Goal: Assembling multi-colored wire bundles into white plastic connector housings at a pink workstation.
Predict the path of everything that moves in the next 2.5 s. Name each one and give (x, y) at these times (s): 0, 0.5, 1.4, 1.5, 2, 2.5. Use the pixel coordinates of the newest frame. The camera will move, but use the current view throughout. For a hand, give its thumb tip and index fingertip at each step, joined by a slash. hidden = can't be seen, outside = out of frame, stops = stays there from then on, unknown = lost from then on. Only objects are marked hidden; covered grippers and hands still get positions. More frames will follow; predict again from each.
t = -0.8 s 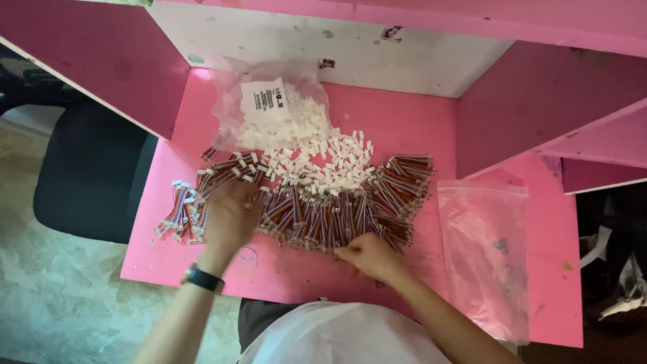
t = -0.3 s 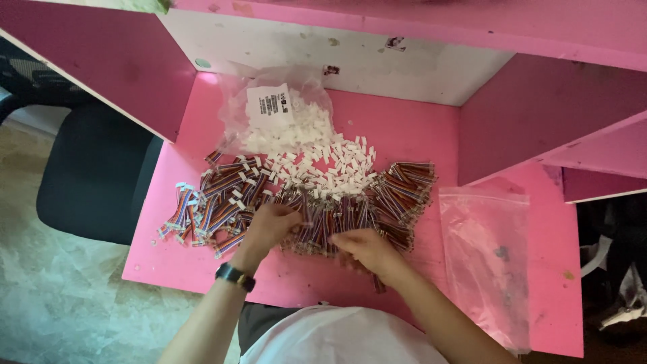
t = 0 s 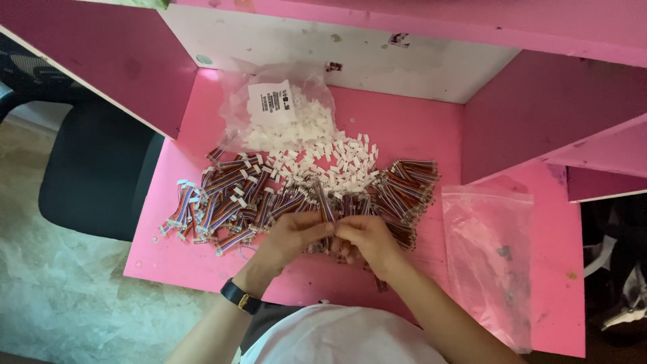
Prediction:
multi-colored wire bundle: (327, 209) (332, 231) (326, 260) (326, 263) (325, 260) (320, 257)
left hand: (335, 229)/(335, 226) (329, 202)/(340, 206) (344, 245)/(352, 248) (344, 254)/(352, 253) (344, 251)/(353, 251) (343, 247)/(348, 254)
right hand: (334, 231)/(330, 235) (352, 241)/(346, 244) (368, 227)/(365, 198) (368, 226)/(360, 212) (358, 247)/(349, 238) (371, 237)/(360, 232)

